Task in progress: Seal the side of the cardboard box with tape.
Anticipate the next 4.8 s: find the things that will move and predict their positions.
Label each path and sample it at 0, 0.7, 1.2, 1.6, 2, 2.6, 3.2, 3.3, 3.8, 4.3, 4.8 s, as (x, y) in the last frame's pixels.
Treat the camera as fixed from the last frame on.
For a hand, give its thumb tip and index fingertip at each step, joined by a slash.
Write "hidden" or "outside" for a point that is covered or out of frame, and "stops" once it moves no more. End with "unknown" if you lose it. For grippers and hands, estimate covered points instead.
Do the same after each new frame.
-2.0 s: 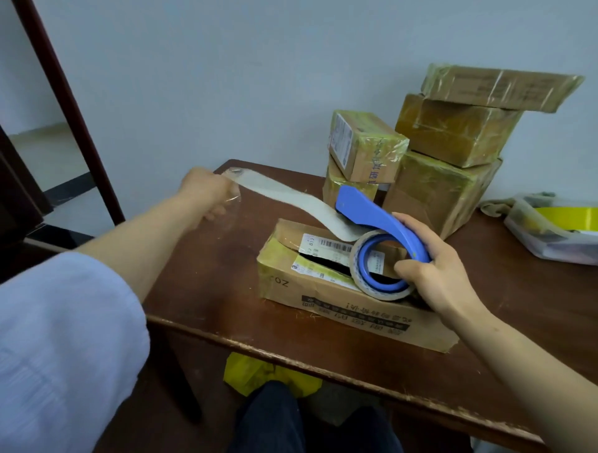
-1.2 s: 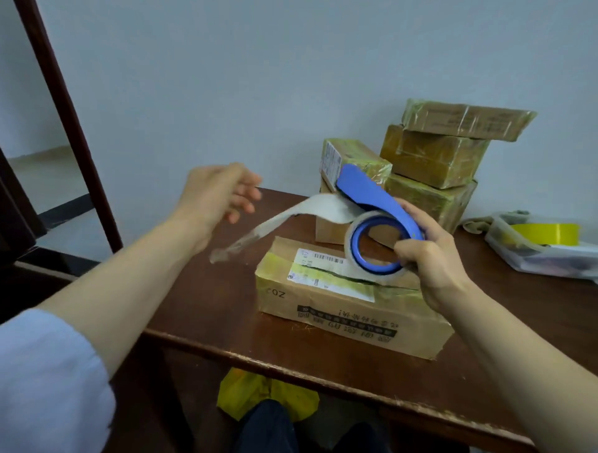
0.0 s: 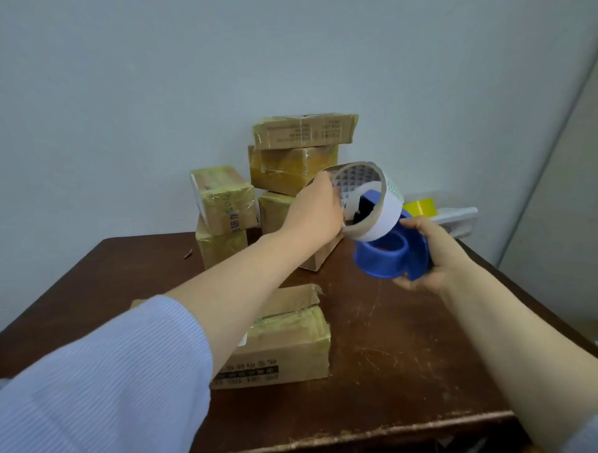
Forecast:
blue tape dispenser: (392, 245) (413, 301) (413, 301) (413, 301) (413, 301) (413, 301) (413, 301) (413, 301) (413, 301) (413, 301) (415, 295)
empty white tape roll: (364, 201) (398, 194) (392, 202) (380, 217) (368, 244) (374, 237) stops
full yellow tape roll: (420, 208) (420, 208) (420, 208) (420, 208) (399, 217) (412, 207) (428, 180) (421, 189) (367, 251) (374, 258) (377, 275)
left hand: (336, 188)/(335, 184) (378, 200)/(367, 165) (368, 199)/(364, 206) (357, 202)/(363, 193) (368, 221)/(378, 212) (398, 232)/(403, 219) (417, 195)/(393, 196) (424, 188)/(391, 188) (343, 238)/(344, 189) (372, 235)/(382, 252) (400, 293)/(381, 278)
right hand: (395, 225)/(390, 228) (401, 244)/(411, 213) (428, 225)/(420, 215) (436, 217)/(427, 212) (405, 216)/(404, 204) (411, 200)/(405, 192) (456, 162)/(444, 161) (459, 172)/(439, 171) (398, 255)/(370, 235) (381, 293)/(383, 263) (434, 313)/(427, 269)

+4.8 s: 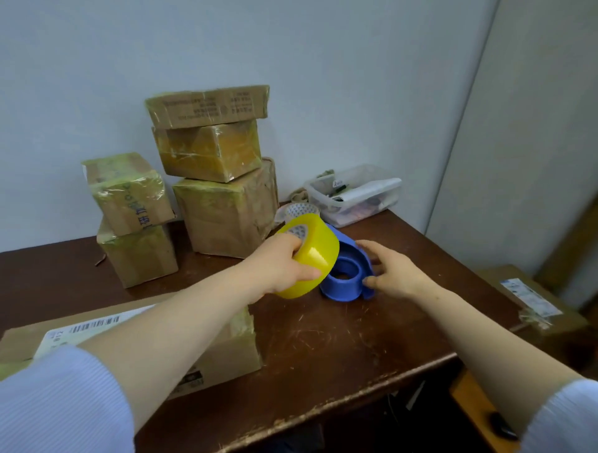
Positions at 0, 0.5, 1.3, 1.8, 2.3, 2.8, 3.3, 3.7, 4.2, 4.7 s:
blue tape dispenser: (349, 268) (365, 276) (380, 277) (359, 274) (378, 274) (375, 268) (372, 272) (359, 260) (363, 260) (386, 241)
full yellow tape roll: (306, 255) (332, 261) (347, 262) (336, 252) (345, 264) (340, 268) (341, 269) (344, 271) (345, 276) (352, 257)
left hand: (324, 271)/(308, 258) (329, 293)/(335, 264) (339, 293)/(348, 266) (319, 284)/(329, 253) (332, 292)/(349, 263) (318, 298)/(337, 271) (318, 304)/(340, 272) (331, 312)/(334, 290) (367, 303)/(339, 276) (329, 308)/(345, 289)
right hand: (362, 284)/(355, 242) (366, 277)/(371, 253) (382, 269)/(381, 254) (376, 280)/(366, 272) (385, 298)/(379, 298) (386, 291)/(376, 265) (346, 306)/(340, 261) (353, 311)/(348, 269) (369, 249)/(383, 237) (391, 224)/(355, 243)

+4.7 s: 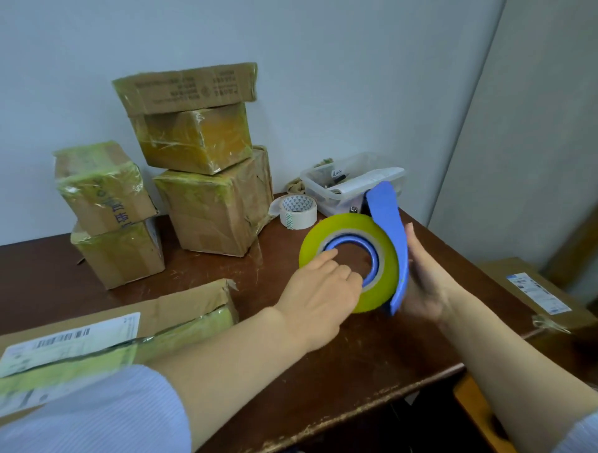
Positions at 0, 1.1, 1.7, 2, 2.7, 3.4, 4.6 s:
blue tape dispenser: (388, 241) (206, 288) (135, 306) (90, 311) (122, 280) (142, 269) (126, 241)
full yellow tape roll: (349, 263) (169, 234) (93, 252) (10, 289) (67, 338) (105, 335) (78, 319)
left hand: (324, 314)/(341, 293) (160, 227)/(156, 195) (93, 212)/(104, 229) (54, 195)/(69, 210) (68, 175)/(57, 185) (86, 192)/(81, 200) (46, 195)/(46, 208)
right hand: (395, 223)/(354, 242) (212, 371)/(198, 294) (135, 409)/(133, 309) (94, 427)/(109, 314) (124, 344)/(138, 312) (90, 325)/(147, 270) (91, 236)/(100, 241)

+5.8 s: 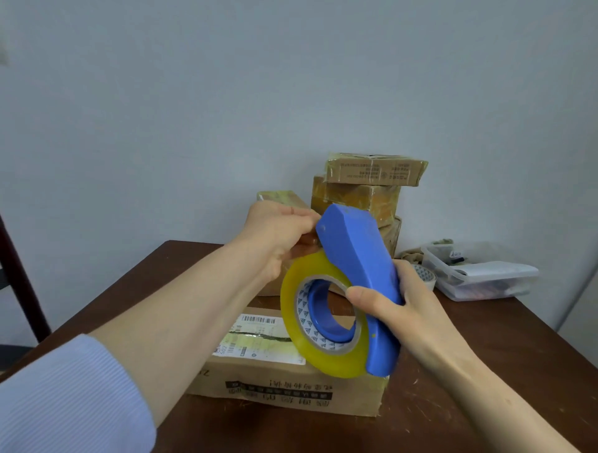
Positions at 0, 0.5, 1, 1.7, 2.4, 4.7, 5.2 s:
blue tape dispenser: (363, 278) (340, 285) (354, 277) (347, 285) (290, 295) hidden hidden
full yellow tape roll: (327, 315) (310, 318) (314, 311) (355, 337) (306, 329) hidden hidden
long cardboard box with white label: (280, 366) (280, 366) (280, 366) (280, 366) (280, 366) (296, 357) (297, 359)
left hand: (317, 227)/(322, 222) (301, 222)/(302, 215) (319, 210)/(315, 203) (217, 242)/(211, 245) (149, 298)/(143, 303) (220, 288)/(228, 307) (227, 285)/(231, 304)
right hand: (343, 290)/(361, 276) (308, 314)/(354, 272) (381, 288)/(324, 284) (373, 291)/(341, 308) (281, 298)/(290, 312) unknown

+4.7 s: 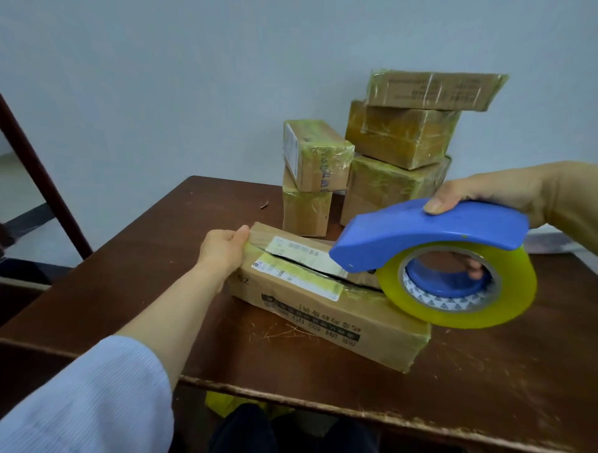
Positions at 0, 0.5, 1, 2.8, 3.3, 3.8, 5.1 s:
blue tape dispenser: hidden hidden (510, 301) hidden hidden (521, 286) (465, 301)
full yellow tape roll: hidden hidden (538, 351) hidden hidden outside (522, 324)
left hand: (244, 223)/(252, 244) (251, 221)/(255, 240) (357, 225)/(353, 214) (438, 310)/(438, 272) (435, 304)/(431, 266) (437, 317)/(431, 269) (294, 271)/(306, 250)

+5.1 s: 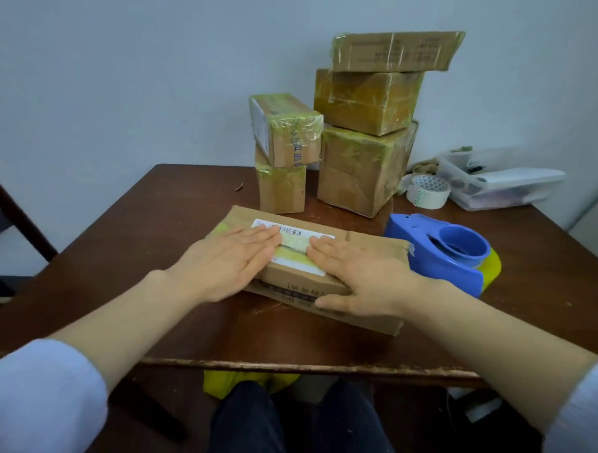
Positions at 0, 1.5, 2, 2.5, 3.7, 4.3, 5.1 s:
blue tape dispenser: (439, 252) (439, 252) (439, 252) (439, 252) (439, 251) (517, 221) (533, 222)
full yellow tape roll: (489, 267) (489, 267) (489, 267) (489, 267) (487, 296) (492, 255) (484, 267)
long cardboard box with white label: (304, 268) (283, 251) (283, 248) (286, 251) (271, 274) (264, 274) (264, 274)
left hand: (274, 243)/(284, 224) (287, 280)/(276, 207) (295, 275)/(295, 217) (227, 265)/(218, 221) (388, 276)/(348, 209) (510, 315)/(440, 195) (440, 131)/(437, 196)
right hand: (310, 297)/(302, 239) (273, 293)/(276, 215) (300, 295)/(293, 224) (339, 276)/(348, 220) (418, 269)/(459, 262) (553, 222)/(481, 221) (585, 259)/(483, 253)

